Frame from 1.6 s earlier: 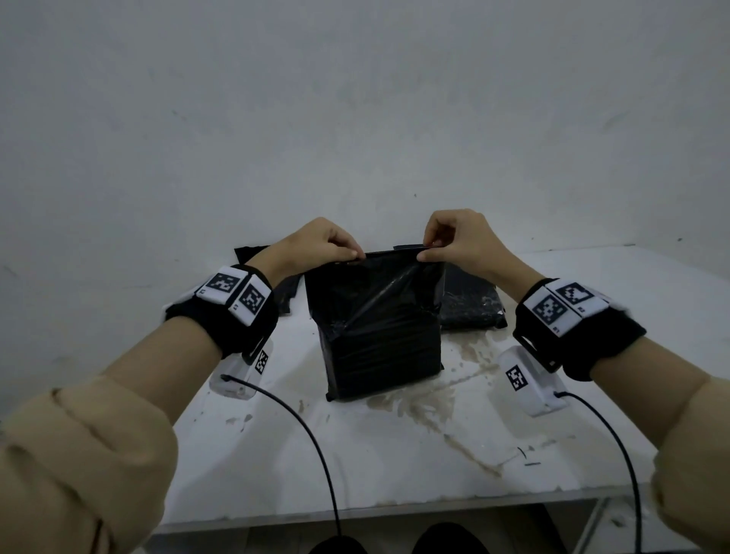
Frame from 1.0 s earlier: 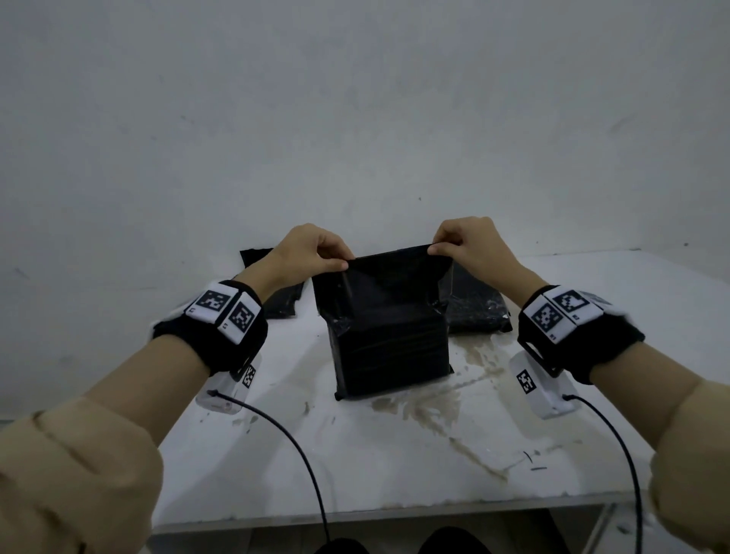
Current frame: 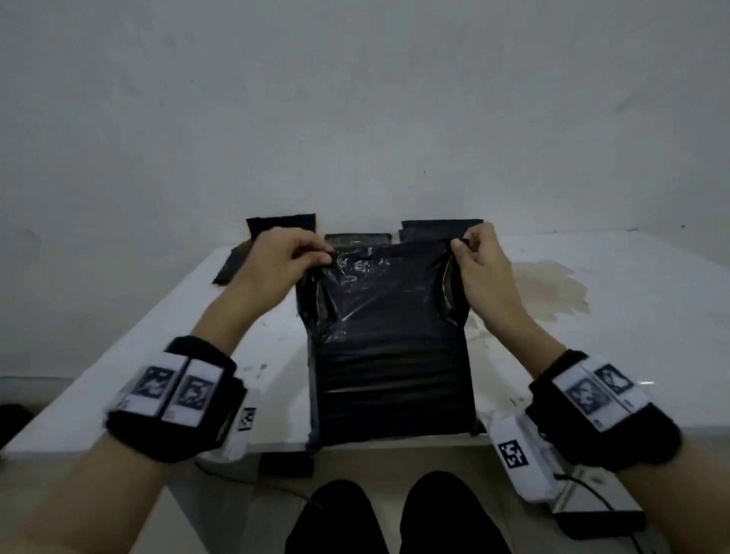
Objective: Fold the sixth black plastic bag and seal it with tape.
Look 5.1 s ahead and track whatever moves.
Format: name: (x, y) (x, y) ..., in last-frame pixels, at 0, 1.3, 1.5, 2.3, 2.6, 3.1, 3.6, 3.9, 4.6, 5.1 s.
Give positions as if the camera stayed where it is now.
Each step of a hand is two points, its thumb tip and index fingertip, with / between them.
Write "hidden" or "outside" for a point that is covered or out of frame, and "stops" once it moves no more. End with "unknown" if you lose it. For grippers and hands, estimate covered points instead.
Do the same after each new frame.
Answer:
black plastic bag: (390, 343) (382, 363) (381, 370) (377, 379) (374, 379) (380, 381) (384, 378) (380, 377) (377, 376) (385, 380)
left hand: (328, 254)/(335, 245) (344, 312)/(342, 318) (337, 333)/(333, 319) (319, 340)/(318, 342) (319, 346)/(313, 348) (309, 360)/(324, 344) (346, 368)/(364, 363) (363, 362)/(360, 370) (386, 387)/(366, 371) (380, 390)/(367, 370)
right hand: (456, 236)/(462, 244) (446, 303)/(449, 313) (436, 323)/(442, 321) (440, 349)/(424, 342) (424, 339)/(421, 350) (433, 355)/(427, 344) (436, 354)/(427, 340) (413, 344)/(413, 318) (367, 430)/(379, 357) (432, 368)/(415, 348)

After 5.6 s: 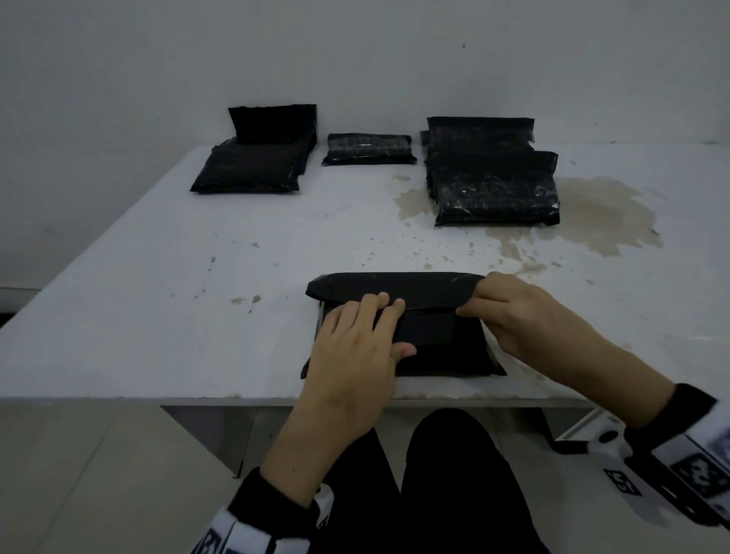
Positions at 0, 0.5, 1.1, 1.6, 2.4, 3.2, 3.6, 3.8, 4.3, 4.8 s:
black plastic bag: (408, 323) (398, 322) (392, 320) (398, 321) (411, 318) (545, 306) (546, 306) (546, 307) (545, 307) (573, 310)
strip of clear tape: hidden hidden hidden hidden hidden hidden hidden hidden outside (592, 229)
left hand: (410, 337)/(392, 316) (418, 340)/(360, 245) (389, 363)/(353, 296) (376, 290)/(380, 289) (407, 332)/(391, 311) (557, 304)/(518, 294) (561, 305)/(522, 293) (561, 303)/(522, 290) (552, 312)/(521, 295) (637, 346)/(551, 289)
right hand: (500, 324)/(469, 319) (422, 317)/(408, 310) (396, 337)/(415, 314) (398, 336)/(411, 291) (439, 317)/(425, 308) outside/(653, 314) (682, 338)/(639, 338) (666, 343)/(670, 348) outside (654, 91)/(711, 64)

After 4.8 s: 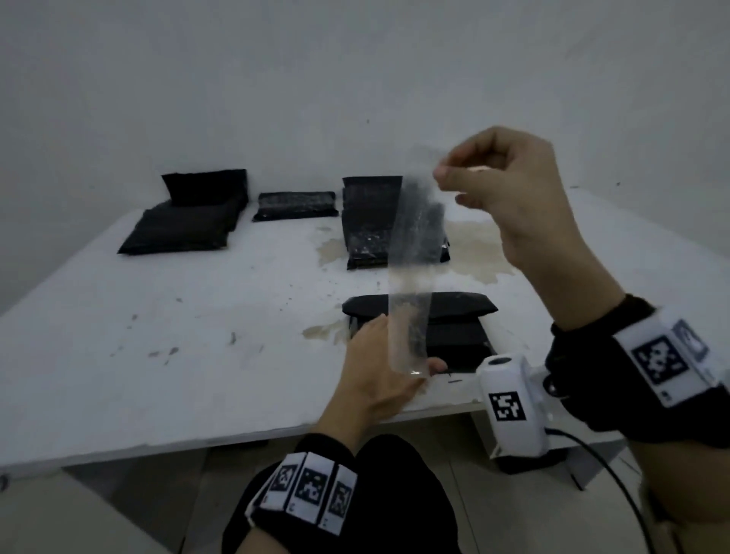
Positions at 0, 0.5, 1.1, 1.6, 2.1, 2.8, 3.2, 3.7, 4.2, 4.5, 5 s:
black plastic bag: (431, 331) (423, 334) (417, 342) (416, 342) (411, 342) (411, 341) (400, 345) (387, 345) stops
strip of clear tape: (413, 268) (443, 287) (432, 310) (423, 309) (419, 311) (424, 314) (405, 314) (390, 317) (387, 323) stops
left hand: (463, 354)/(424, 316) (400, 317)/(407, 281) (391, 301)/(410, 318) (383, 303)/(396, 342) (384, 293)/(363, 321) (361, 285)/(373, 313) (342, 297)/(355, 323) (332, 301)/(346, 312) (328, 312)/(324, 318) (325, 308)/(326, 319) (318, 310)/(324, 339)
right hand: (431, 175)/(451, 160) (501, 240)/(518, 245) (501, 305)/(501, 315) (489, 304)/(492, 317) (487, 305)/(492, 318) (510, 289)/(507, 305) (488, 301)/(488, 314) (461, 299)/(469, 316) (454, 302)/(466, 320) (461, 303)/(466, 325) (465, 304)/(469, 326)

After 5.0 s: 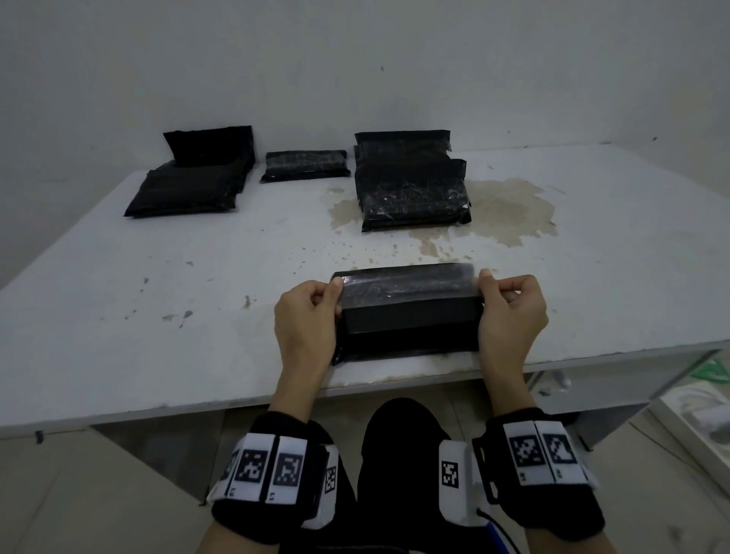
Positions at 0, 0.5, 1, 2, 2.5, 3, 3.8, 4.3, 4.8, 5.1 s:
left hand: (335, 273)/(342, 302) (336, 274)/(342, 303) (357, 280)/(344, 292) (333, 276)/(336, 307) (332, 289)/(333, 287) (377, 268)/(350, 246) (405, 276)/(345, 277) (348, 271)/(315, 267) (406, 286)/(341, 284) (370, 287)/(360, 289)
right hand: (492, 265)/(496, 289) (484, 272)/(489, 290) (481, 271)/(492, 284) (491, 292)/(500, 268) (492, 287)/(504, 267) (419, 257)/(453, 238) (425, 270)/(465, 276) (475, 263)/(491, 276) (419, 276)/(454, 297) (470, 278)/(477, 303)

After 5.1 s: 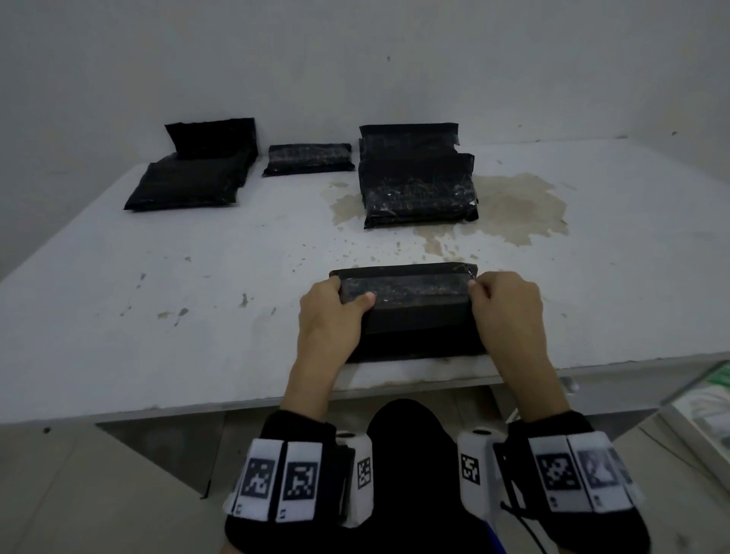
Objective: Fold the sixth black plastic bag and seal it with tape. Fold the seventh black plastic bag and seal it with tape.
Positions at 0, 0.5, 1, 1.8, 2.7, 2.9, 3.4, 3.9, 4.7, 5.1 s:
black plastic bag: (411, 313) (412, 313) (391, 288) (272, 255) (254, 208) (267, 194) (231, 139) (258, 115) (296, 156) (298, 151)
strip of clear tape: (408, 290) (412, 291) (392, 270) (286, 240) (279, 196) (294, 184) (246, 117) (269, 106) (300, 153) (299, 149)
left hand: (369, 287)/(359, 288) (353, 270)/(349, 296) (399, 277)/(324, 266) (140, 203)/(223, 217) (127, 166)/(218, 178) (147, 170)/(212, 156) (110, 101)/(171, 118) (214, 66)/(229, 120) (266, 167)/(268, 160) (226, 131)/(229, 120)
right hand: (476, 279)/(482, 305) (472, 272)/(476, 298) (408, 268)/(460, 266) (390, 166)/(333, 207) (416, 135)/(348, 166) (404, 154)/(360, 166) (361, 116)/(320, 131) (344, 72)/(317, 112) (333, 165)/(340, 154) (286, 139)/(287, 130)

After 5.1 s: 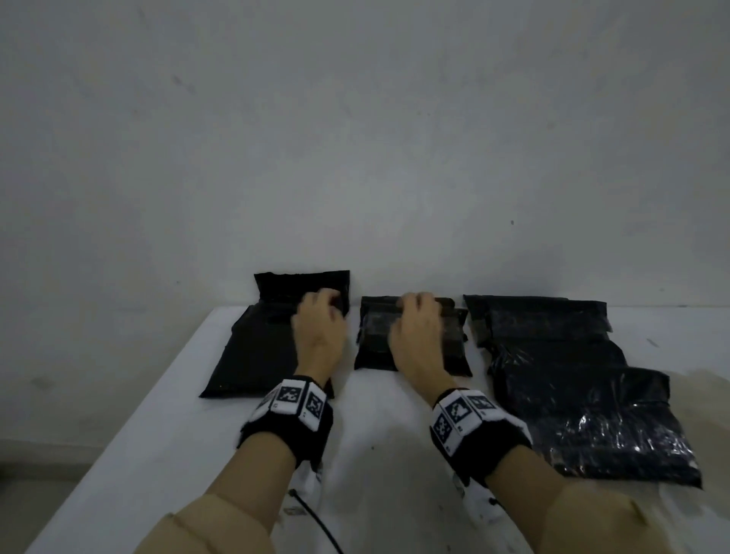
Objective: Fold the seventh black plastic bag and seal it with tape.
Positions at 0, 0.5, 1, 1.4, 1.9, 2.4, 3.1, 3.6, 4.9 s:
black plastic bag: (260, 352) (284, 356) (314, 413) (428, 512) outside outside outside outside outside
left hand: (330, 307)/(333, 291) (276, 375)/(199, 370) (269, 438)/(258, 420) (324, 481)/(361, 488) outside outside outside outside outside
right hand: (402, 323)/(401, 309) (304, 360)/(330, 359) (377, 392)/(373, 403) (520, 486)/(486, 472) outside outside outside outside outside

